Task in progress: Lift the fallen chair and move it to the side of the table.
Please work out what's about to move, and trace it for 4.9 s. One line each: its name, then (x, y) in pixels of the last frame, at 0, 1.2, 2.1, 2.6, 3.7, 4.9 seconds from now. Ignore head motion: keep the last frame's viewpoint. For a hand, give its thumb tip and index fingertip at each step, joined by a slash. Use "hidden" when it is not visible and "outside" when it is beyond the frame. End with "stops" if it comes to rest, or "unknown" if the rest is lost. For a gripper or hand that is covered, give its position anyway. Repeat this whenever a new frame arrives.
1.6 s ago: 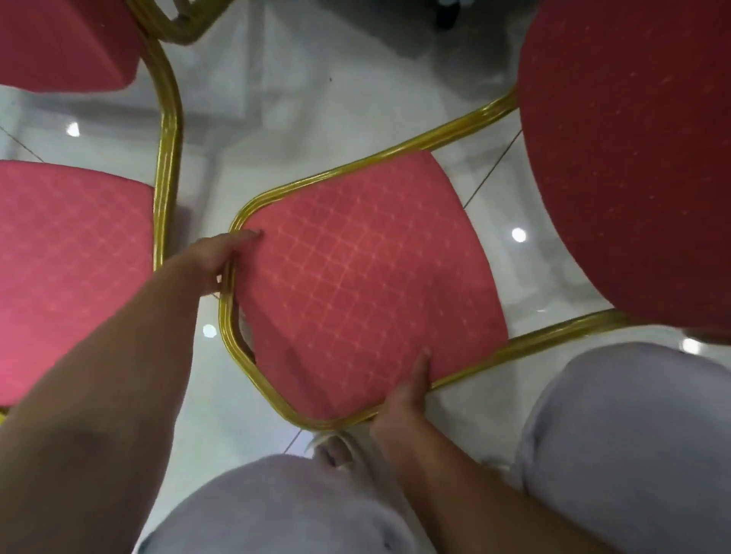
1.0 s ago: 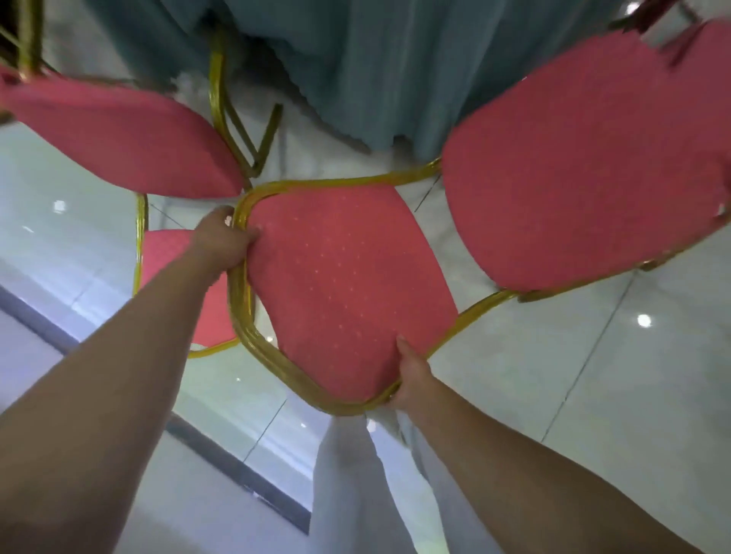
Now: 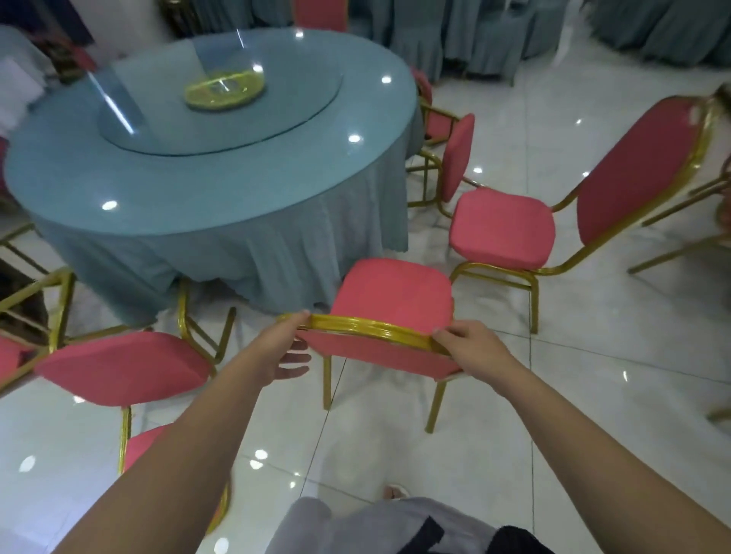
red banquet chair with gold frame: (388, 311) (441, 318) (441, 318) (441, 318) (441, 318) hidden
red banquet chair with gold frame: (131, 375) (131, 375) (187, 454) (170, 469) (140, 341) (317, 319)
left hand: (308, 310)/(306, 330) outside (121, 519)/(118, 535) outside outside outside
right hand: (434, 327)/(433, 346) (143, 432)/(164, 413) (194, 459)/(225, 452) (190, 472)/(215, 470) outside outside

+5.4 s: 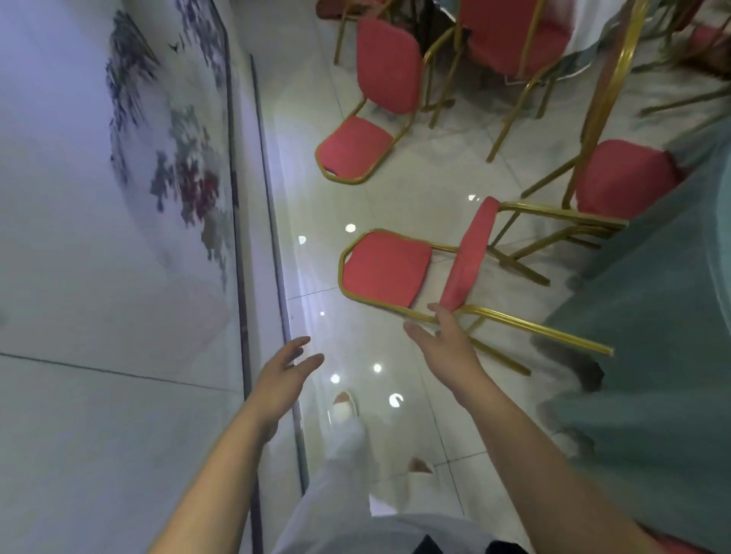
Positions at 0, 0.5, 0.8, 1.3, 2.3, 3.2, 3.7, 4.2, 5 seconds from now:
red banquet chair with gold frame: (466, 260) (466, 260) (466, 260) (466, 260) (466, 260) (402, 287) (406, 291) (485, 266) (531, 305)
left hand: (319, 351)/(311, 333) (312, 176)/(312, 171) (309, 128)/(310, 126) (319, 56)/(323, 56) (362, 87)/(370, 94) (389, 224)/(389, 225) (392, 221)/(390, 223) (405, 134)/(406, 145) (501, 89)/(508, 103)
right hand: (407, 318)/(426, 299) (395, 191)/(417, 191) (388, 135)/(400, 142) (362, 59)/(376, 65) (333, 125)/(337, 147) (350, 266)/(341, 283) (357, 271)/(351, 277) (344, 200)/(339, 203) (501, 99)/(508, 118)

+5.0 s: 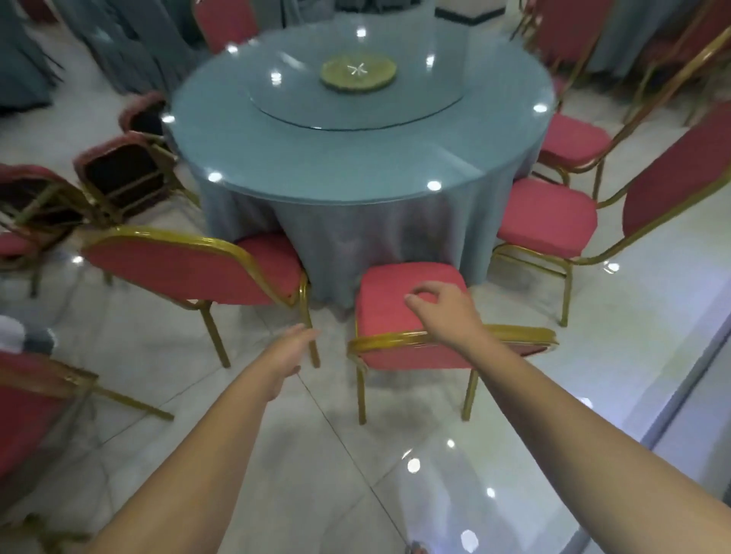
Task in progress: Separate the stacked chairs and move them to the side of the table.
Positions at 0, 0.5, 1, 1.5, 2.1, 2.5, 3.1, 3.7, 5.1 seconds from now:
left hand: (319, 325)/(306, 325) (92, 322)/(99, 315) (12, 276)/(18, 273) outside outside outside/(4, 140) (27, 129)/(30, 132) outside outside
right hand: (405, 293)/(406, 291) (167, 294)/(171, 283) (55, 245)/(55, 233) (31, 165)/(35, 158) (13, 116)/(29, 115) (48, 107)/(58, 107) (77, 90)/(83, 93) (47, 106)/(51, 107) (19, 157)/(32, 171)

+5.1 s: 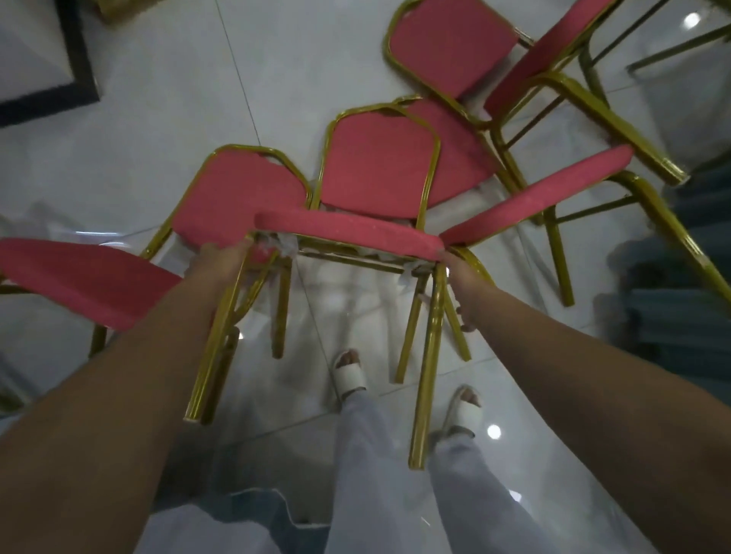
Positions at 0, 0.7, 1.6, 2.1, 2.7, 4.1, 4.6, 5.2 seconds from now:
red banquet chair with gold frame: (348, 232) (351, 236) (360, 290) (339, 262) (344, 322) (353, 457) stops
left hand: (255, 233)/(229, 245) (266, 241)/(257, 262) (294, 282)/(293, 290) (251, 260)/(251, 261) (266, 394)/(242, 368) outside outside (573, 265)/(522, 262)
right hand: (433, 249)/(434, 276) (428, 240)/(428, 269) (429, 275)/(436, 288) (426, 253)/(425, 255) (435, 370)/(443, 350) outside outside outside

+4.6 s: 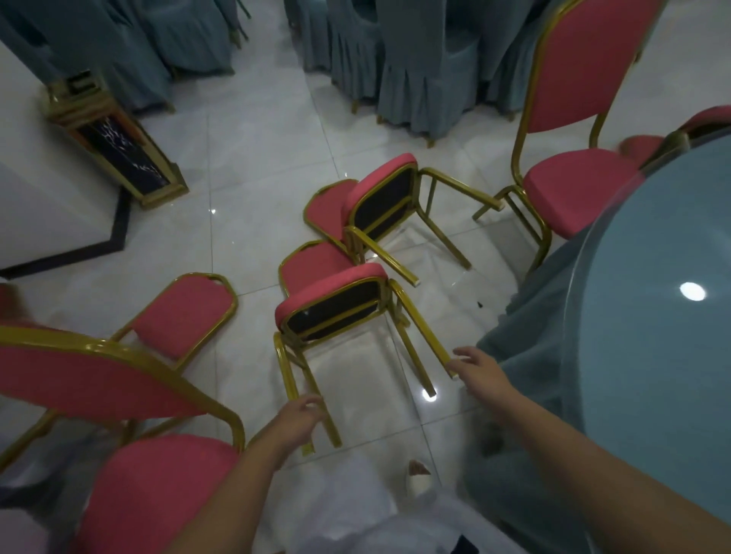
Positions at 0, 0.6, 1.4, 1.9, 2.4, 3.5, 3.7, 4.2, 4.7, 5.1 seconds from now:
red banquet chair with gold frame: (331, 303) (331, 303) (339, 319) (341, 346) (343, 350) (338, 351) (349, 367) (353, 387) (355, 498) (355, 498)
left hand: (323, 410)/(326, 402) (285, 326)/(267, 327) (297, 394)/(285, 390) (282, 366)/(293, 385) (302, 360)/(299, 373) (295, 392)/(289, 396) (303, 410)/(289, 416) (323, 471)/(316, 444) (247, 532)/(239, 494) (209, 419)/(176, 379)
right hand: (446, 361)/(451, 351) (399, 292)/(412, 291) (414, 340)/(420, 327) (384, 307)/(396, 326) (371, 321)/(386, 327) (393, 336)/(414, 324) (406, 391)/(424, 350) (415, 415)/(421, 395) outside/(371, 522) (348, 537)/(365, 495)

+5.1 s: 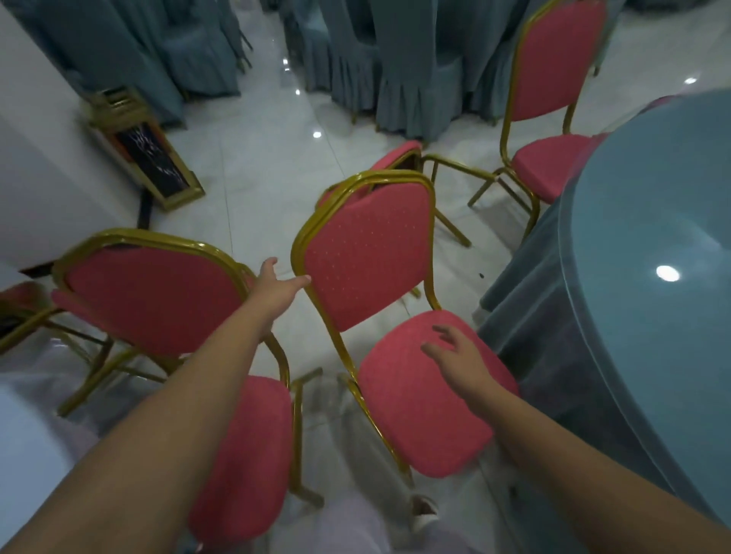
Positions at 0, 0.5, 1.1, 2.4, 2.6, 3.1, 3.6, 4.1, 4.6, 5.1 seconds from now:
red banquet chair with gold frame: (411, 366) (399, 343) (459, 377) hidden hidden hidden outside outside hidden hidden
red banquet chair with gold frame: (400, 158) (400, 158) (400, 158) (400, 158) (400, 158) (400, 158) (400, 158) (400, 158) (400, 158) (362, 215)
left hand: (310, 273)/(276, 256) (311, 250)/(309, 238) (397, 337)/(432, 317) (283, 121)/(284, 124) (287, 85)/(290, 86) (287, 45)/(293, 44) (303, 40)/(310, 42) (297, 61)/(302, 66) (338, 141)/(344, 144) (358, 183)/(359, 185)
right hand: (423, 340)/(429, 322) (394, 245)/(414, 231) (391, 219)/(411, 202) (340, 90)/(350, 90) (341, 78)/(351, 80) (324, 46)/(333, 48) (310, 56)/(317, 62) (288, 84)/(293, 96) (315, 172)/(312, 184) (333, 211)/(329, 220)

